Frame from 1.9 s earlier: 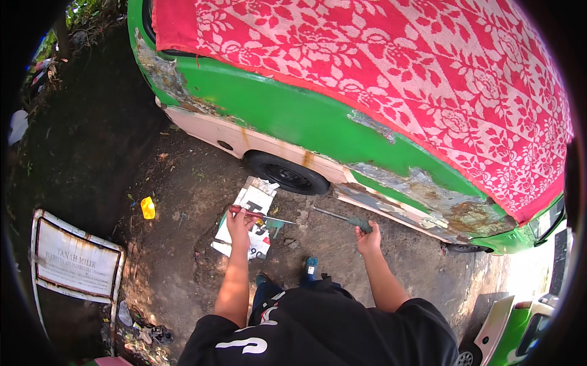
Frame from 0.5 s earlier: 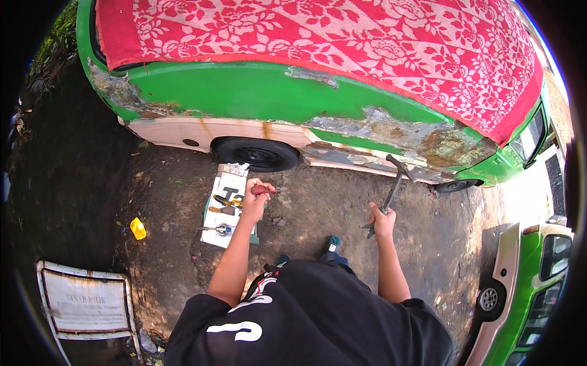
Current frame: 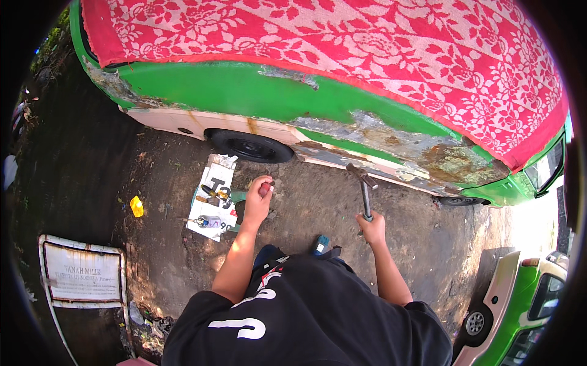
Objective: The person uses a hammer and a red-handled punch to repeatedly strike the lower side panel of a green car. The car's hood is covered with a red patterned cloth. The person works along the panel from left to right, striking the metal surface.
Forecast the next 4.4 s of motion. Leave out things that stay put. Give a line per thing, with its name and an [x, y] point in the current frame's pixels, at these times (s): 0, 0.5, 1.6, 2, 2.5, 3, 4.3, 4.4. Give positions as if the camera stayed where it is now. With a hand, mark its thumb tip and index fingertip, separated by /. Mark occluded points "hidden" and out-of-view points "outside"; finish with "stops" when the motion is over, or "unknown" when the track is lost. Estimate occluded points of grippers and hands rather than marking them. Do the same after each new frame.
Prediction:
red-handled punch: [265, 188] [247, 156] [235, 140] [236, 144] [245, 143] [242, 145] [248, 141] [249, 143]
metal hammer with dark grip: [365, 194] [334, 161] [317, 146] [309, 149] [301, 154] [298, 153] [294, 155] [286, 161]
left hand: [271, 188]/[269, 181] [253, 158]/[252, 151] [243, 139]/[240, 135] [245, 148]/[239, 140] [253, 147]/[248, 140] [251, 146]/[245, 141] [252, 145]/[250, 140] [252, 144]/[250, 140]
right hand: [356, 215]/[362, 223] [328, 185]/[336, 193] [304, 168]/[312, 177] [299, 170]/[308, 179] [293, 172]/[306, 181] [291, 172]/[302, 180] [290, 171]/[302, 178] [285, 173]/[298, 178]

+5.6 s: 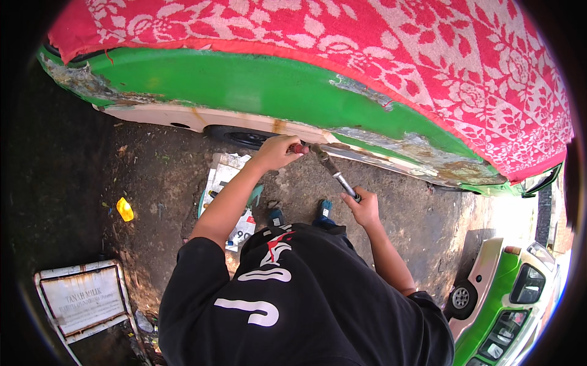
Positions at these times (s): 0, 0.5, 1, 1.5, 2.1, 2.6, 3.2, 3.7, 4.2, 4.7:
red-handled punch: [295, 147] [316, 156] [304, 157] [299, 161] [297, 154] [302, 158] [298, 152] [301, 149] [279, 158] [274, 152]
metal hammer with dark grip: [338, 178] [371, 173] [362, 173] [353, 178] [335, 196] [344, 187] [336, 195] [336, 184] [350, 178] [350, 180]
left hand: [296, 156]/[297, 146] [322, 166]/[313, 156] [306, 165]/[305, 156] [304, 167]/[298, 161] [299, 159]/[295, 153] [302, 164]/[299, 156] [300, 158]/[295, 150] [302, 155]/[302, 144] [286, 161]/[282, 157] [285, 155]/[276, 151]
right hand: [343, 196]/[351, 200] [366, 192]/[370, 202] [360, 192]/[365, 201] [351, 196]/[359, 201] [341, 207]/[347, 202] [346, 202]/[351, 200] [340, 204]/[347, 201] [341, 203]/[346, 201] [350, 198]/[355, 199] [349, 198]/[354, 198]

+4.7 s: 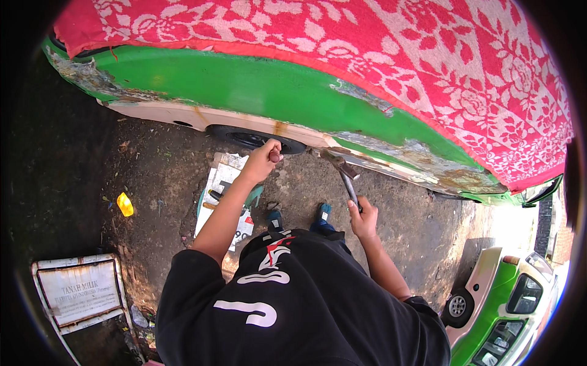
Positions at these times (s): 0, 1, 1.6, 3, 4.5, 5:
red-handled punch: [274, 154] [286, 165] [291, 161] [292, 167] [313, 165] [321, 166]
metal hammer with dark grip: [349, 185] [341, 188] [317, 202] [323, 199] [366, 192] [371, 197]
left hand: [285, 158]/[277, 153] [287, 169]/[292, 162] [291, 166]/[299, 160] [290, 171]/[294, 167] [315, 171]/[314, 161] [324, 173]/[322, 161]
right hand: [347, 202]/[352, 203] [343, 206]/[348, 205] [335, 208]/[342, 201] [339, 210]/[346, 204] [364, 210]/[369, 210] [369, 215]/[372, 217]

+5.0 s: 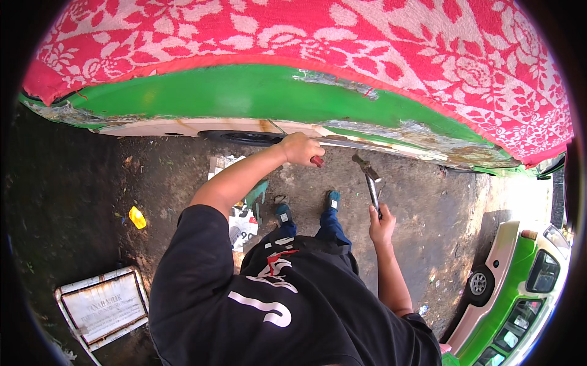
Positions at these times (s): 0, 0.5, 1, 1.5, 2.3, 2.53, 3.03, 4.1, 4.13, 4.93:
red-handled punch: [314, 159] [316, 161] [324, 155] [325, 152] [315, 148] [316, 151] [309, 152] [232, 149] [232, 149] [227, 141]
metal hammer with dark grip: [371, 187] [368, 190] [358, 192] [350, 194] [348, 192] [348, 190] [364, 197] [350, 181] [350, 180] [327, 169]
left hand: [318, 166]/[314, 154] [316, 167]/[314, 157] [318, 158]/[320, 149] [322, 151]/[321, 146] [313, 148]/[314, 141] [316, 152]/[315, 145] [307, 158]/[308, 148] [241, 148]/[235, 144] [240, 149]/[234, 144] [234, 141]/[228, 138]
right hand: [370, 207]/[374, 208] [365, 209]/[368, 210] [355, 206]/[350, 216] [348, 200]/[337, 210] [342, 201]/[330, 211] [347, 200]/[335, 211] [361, 208]/[350, 218] [350, 188]/[341, 203] [351, 189]/[341, 204] [327, 186]/[327, 196]

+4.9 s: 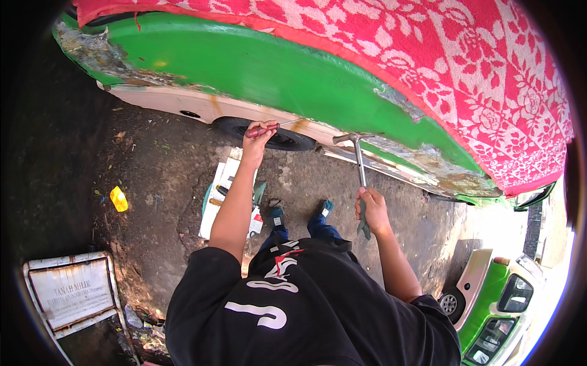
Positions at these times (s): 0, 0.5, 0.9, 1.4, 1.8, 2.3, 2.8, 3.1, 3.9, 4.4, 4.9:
red-handled punch: [263, 130] [267, 124] [266, 128] [260, 131] [258, 132] [263, 133] [263, 131] [264, 133] [276, 132] [265, 134] [308, 159]
metal hammer with dark grip: [361, 174] [254, 146] [269, 145] [298, 151] [297, 151] [267, 155] [269, 156] [272, 156] [276, 141] [307, 156] [376, 199]
left hand: [270, 132]/[265, 127] [277, 126]/[273, 120] [273, 130]/[269, 125] [269, 134]/[264, 123] [269, 135]/[263, 125] [273, 131]/[268, 128] [271, 131]/[266, 127] [273, 132]/[267, 128] [284, 135]/[279, 131] [278, 134]/[274, 129] [315, 162]/[315, 156]
right hand: [361, 189]/[357, 198] [300, 174]/[279, 151] [310, 177]/[292, 154] [325, 181]/[314, 156] [324, 181]/[313, 157] [301, 179]/[285, 160] [305, 184]/[291, 164] [305, 184]/[293, 164] [318, 171]/[296, 152] [335, 185]/[329, 166] [382, 226]/[385, 216]

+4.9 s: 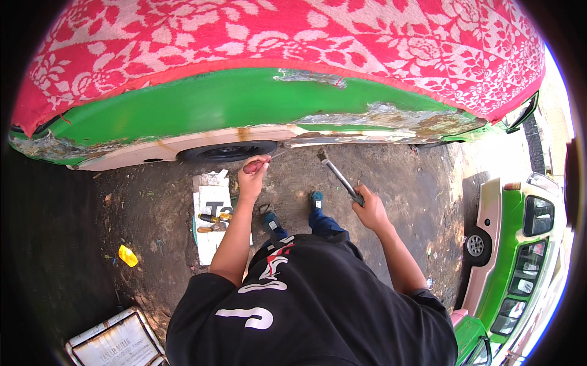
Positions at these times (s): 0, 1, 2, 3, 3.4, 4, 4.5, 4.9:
red-handled punch: [259, 164] [345, 157] [349, 152] [350, 149] [354, 153] [351, 163] stops
metal hammer with dark grip: [340, 178] [405, 175] [403, 172] [385, 175] [390, 174] [389, 182] [383, 184] [380, 187]
left hand: [267, 165]/[264, 159] [354, 158]/[350, 155] [354, 154]/[355, 148] [348, 151]/[352, 147] [352, 151]/[359, 148] [349, 160]/[353, 159] stops
right hand: [355, 203]/[355, 191] [413, 197]/[411, 188] [413, 193]/[411, 184] [396, 190]/[396, 183] [399, 190]/[400, 185] [400, 198]/[400, 193] [394, 197]/[394, 192] [393, 198]/[393, 193]

